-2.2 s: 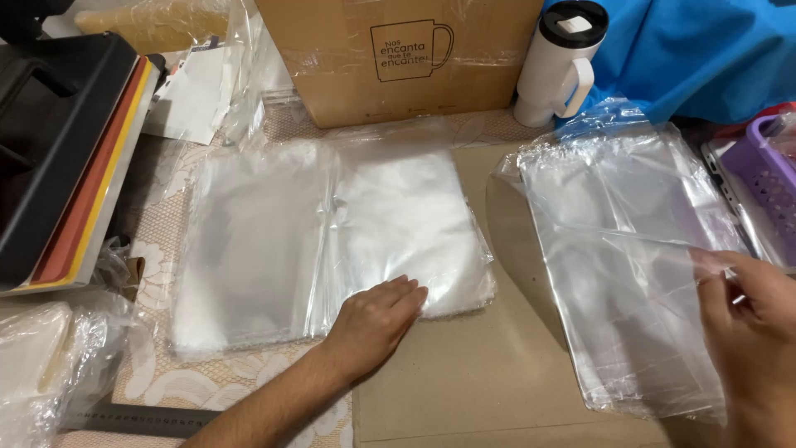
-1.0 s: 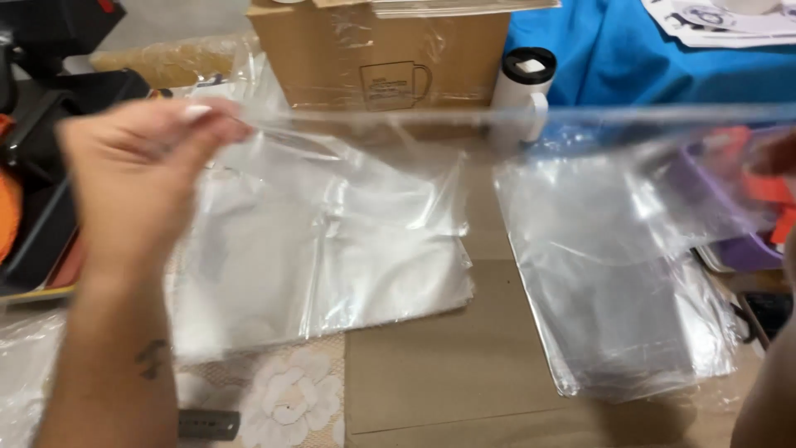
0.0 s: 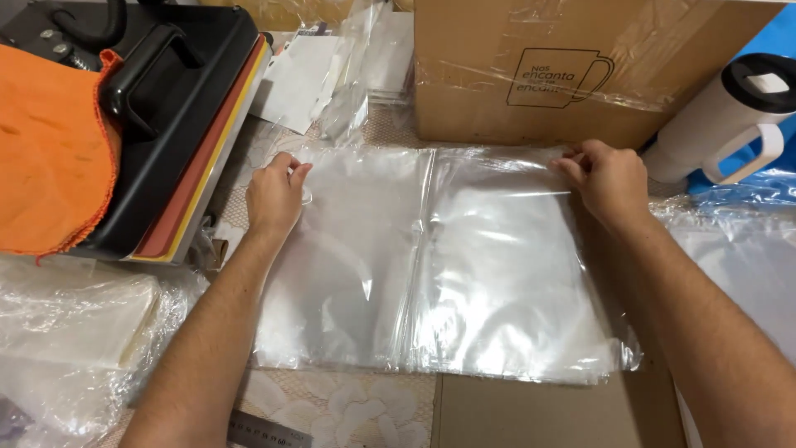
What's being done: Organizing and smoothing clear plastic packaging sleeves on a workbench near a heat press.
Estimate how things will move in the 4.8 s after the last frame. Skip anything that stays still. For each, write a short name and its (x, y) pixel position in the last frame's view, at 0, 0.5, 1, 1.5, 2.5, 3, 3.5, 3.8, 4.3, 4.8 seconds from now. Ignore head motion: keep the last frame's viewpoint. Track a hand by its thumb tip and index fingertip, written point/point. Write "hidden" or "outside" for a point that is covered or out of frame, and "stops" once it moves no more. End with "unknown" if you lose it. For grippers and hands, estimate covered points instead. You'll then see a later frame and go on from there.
clear plastic sleeve: hidden hidden hidden hidden hidden (788, 369) outside (704, 373) (664, 354) (548, 303)
left hand: (307, 164)/(296, 177) (308, 172)/(299, 180) (387, 180)/(388, 158) (423, 194)/(417, 167) (350, 182)/(309, 166) outside/(740, 360) outside/(756, 381) (647, 295)/(638, 286) (603, 261)/(598, 274) (405, 141)/(410, 134)
right hand: (555, 161)/(571, 161) (556, 172)/(565, 149) (506, 148)/(502, 120) (430, 191)/(423, 172) (527, 198)/(540, 166) (747, 402)/outside outside outside (662, 381)/(667, 383) (733, 366)/(751, 382)

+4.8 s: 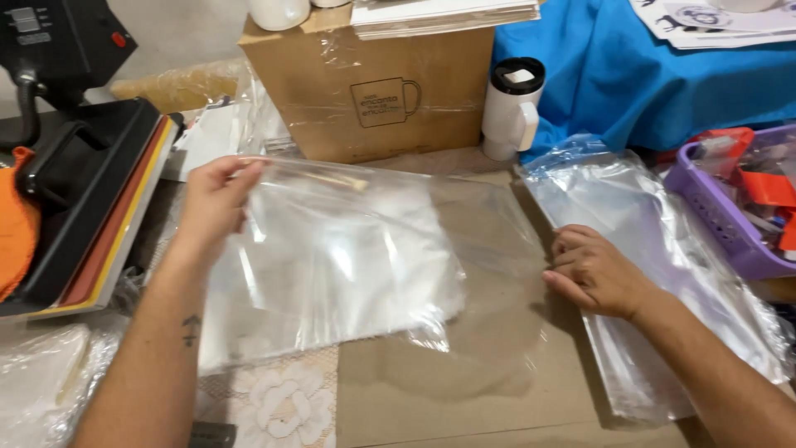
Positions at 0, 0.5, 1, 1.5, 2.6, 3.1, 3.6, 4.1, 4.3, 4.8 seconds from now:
clear plastic sleeve: (392, 261) (315, 259) (308, 264) stops
clear plastic sleeve: hidden hidden hidden hidden hidden (612, 274) (607, 277) (492, 276) (485, 291) (470, 291)
left hand: (260, 166)/(266, 161) (209, 250)/(203, 229) (209, 258)/(194, 235) (219, 260)/(198, 229) (329, 260)/(321, 229) (512, 360)/(519, 306) (565, 330)/(563, 290) (430, 232)/(430, 239) (399, 235)/(406, 236) (401, 256)/(379, 200)
right hand: (543, 278)/(569, 290) (520, 275)/(530, 284) (411, 319)/(414, 281) (414, 290)/(411, 267) (463, 270)/(498, 211) (598, 344)/(658, 322) (622, 335)/(621, 299) (479, 411)/(446, 376) (556, 340)/(548, 302) (511, 298)/(525, 310)

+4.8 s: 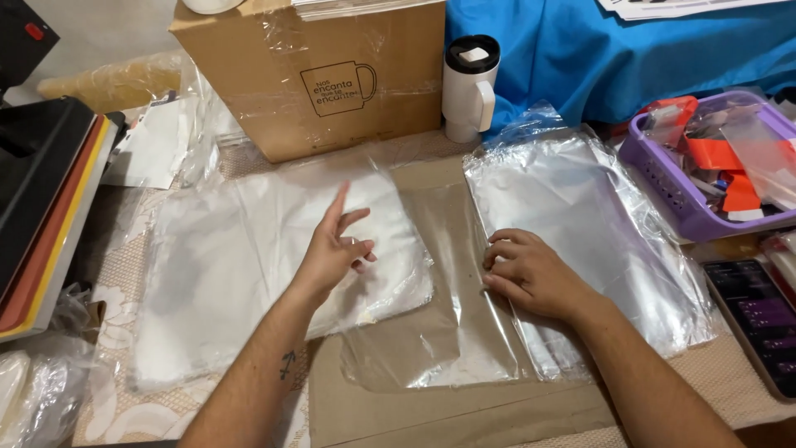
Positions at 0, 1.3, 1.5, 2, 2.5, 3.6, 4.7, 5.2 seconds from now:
stack of clear plastic sleeves: (585, 249) (585, 249) (585, 249) (585, 249) (585, 249) (585, 249) (515, 252) (514, 257)
clear plastic sleeve: (442, 274) (293, 261) (294, 265) (277, 269) (277, 269) (277, 269) hidden hidden
clear plastic sleeve: hidden hidden hidden (562, 246) (562, 246) (459, 284) (292, 254) (292, 263)
left hand: (369, 244)/(342, 188) (185, 252)/(170, 209) (187, 243)/(160, 209) (513, 387)/(533, 320) (524, 370)/(535, 314) (394, 230)/(402, 235) (150, 201)/(160, 198) (178, 239)/(164, 232)
right hand: (481, 277)/(495, 288) (492, 275)/(513, 294) (464, 282)/(487, 292) (568, 325)/(648, 307) (556, 310)/(610, 287) (462, 301)/(455, 283) (517, 225)/(524, 261) (511, 232)/(523, 267)

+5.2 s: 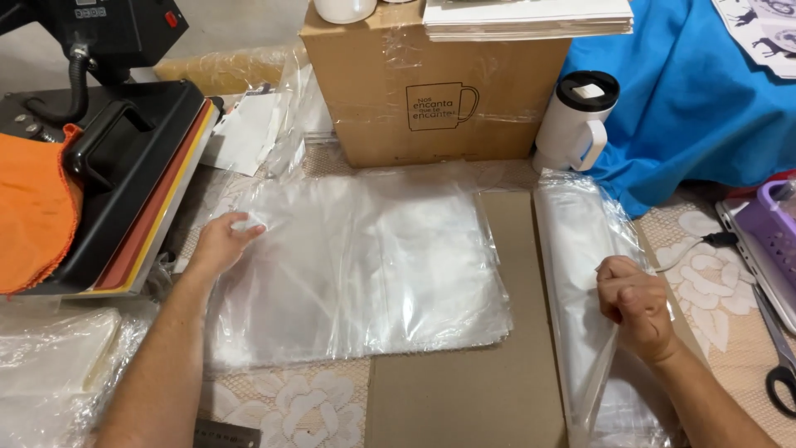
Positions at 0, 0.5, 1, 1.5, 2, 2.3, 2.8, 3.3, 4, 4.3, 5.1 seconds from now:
stack of clear plastic sleeves: (609, 311) (593, 313) (594, 278) (621, 272) (611, 311) (657, 310) stops
clear plastic sleeve: hidden hidden hidden hidden hidden (606, 306) (619, 282) (459, 267) (485, 272) (447, 179) (366, 266)
left hand: (263, 227)/(248, 218) (544, 240)/(524, 252) (540, 237)/(547, 208) (580, 272)/(536, 196) (683, 419)/(672, 344) (656, 380)/(645, 334) (543, 256)/(548, 257) (376, 177)/(377, 189) (406, 191)/(405, 125) (352, 104)/(364, 24) (261, 241)/(253, 206)
right hand: (625, 289)/(623, 325) (482, 321)/(518, 321) (623, 266)/(683, 236) (653, 266)/(640, 257) (646, 286)/(631, 281) (653, 263)/(679, 226) (740, 239)/(743, 233) (504, 282)/(506, 282) (519, 296)/(554, 314) (559, 262)/(558, 250) (475, 218)/(486, 196)

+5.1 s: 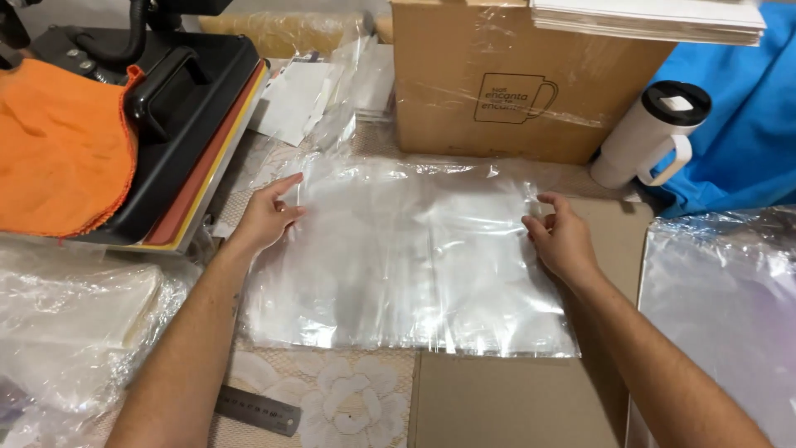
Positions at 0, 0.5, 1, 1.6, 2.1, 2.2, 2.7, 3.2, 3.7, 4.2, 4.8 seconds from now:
clear plastic sleeve: hidden hidden hidden hidden hidden hidden hidden (728, 365) (721, 368) (741, 368) (658, 335)
left hand: (303, 216)/(299, 179) (297, 206)/(295, 163) (403, 171)/(413, 142) (385, 184)/(366, 165) (324, 182)/(295, 168) (319, 182)/(290, 170) (317, 185)/(278, 166) (639, 430)/(645, 364) (650, 406)/(636, 386) (649, 382)/(651, 384) (587, 253)/(559, 260)
right hand: (528, 220)/(541, 199) (529, 225)/(548, 193) (442, 155)/(435, 138) (419, 190)/(440, 169) (454, 178)/(480, 166) (461, 177)/(486, 166) (609, 239)/(636, 197) (698, 319)/(735, 288) (711, 306)/(773, 277) (773, 315)/(778, 296) (655, 214)/(602, 226)

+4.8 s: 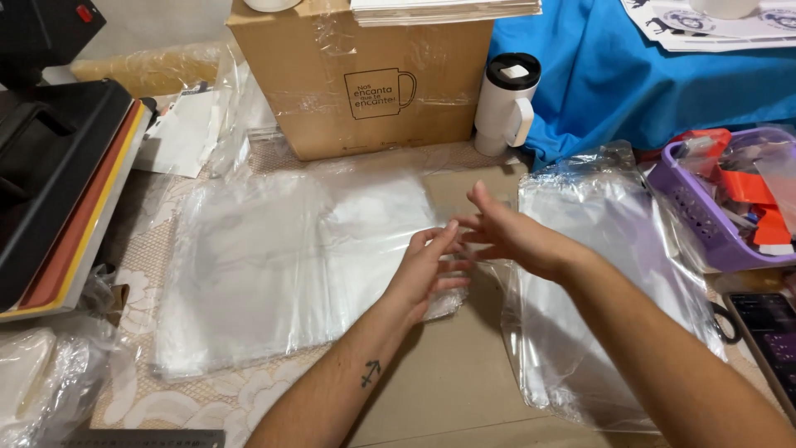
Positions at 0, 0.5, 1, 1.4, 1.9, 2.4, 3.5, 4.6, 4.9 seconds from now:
stack of clear plastic sleeves: (609, 292) (609, 292) (609, 292) (622, 273) (637, 254) (634, 263) (579, 308) stops
clear plastic sleeve: (522, 280) (490, 291) (493, 301) (484, 268) (320, 248) (308, 264) (303, 271) stops
clear plastic sleeve: hidden hidden hidden hidden hidden hidden (574, 294) (570, 282) (464, 232)
left hand: (457, 222)/(448, 234) (428, 223)/(424, 226) (426, 245)/(432, 251) (398, 199)/(403, 181) (208, 216)/(210, 228) (193, 245)/(193, 251) (560, 399)/(562, 317) (527, 303)/(527, 276) (436, 124)/(419, 157)
right hand: (480, 175)/(469, 195) (513, 298)/(512, 294) (509, 288)/(527, 296) (595, 225)/(571, 257) (687, 245)/(676, 249) (636, 232)/(652, 253) (570, 268)/(590, 226) (610, 206)/(618, 184) (486, 200)/(426, 222)

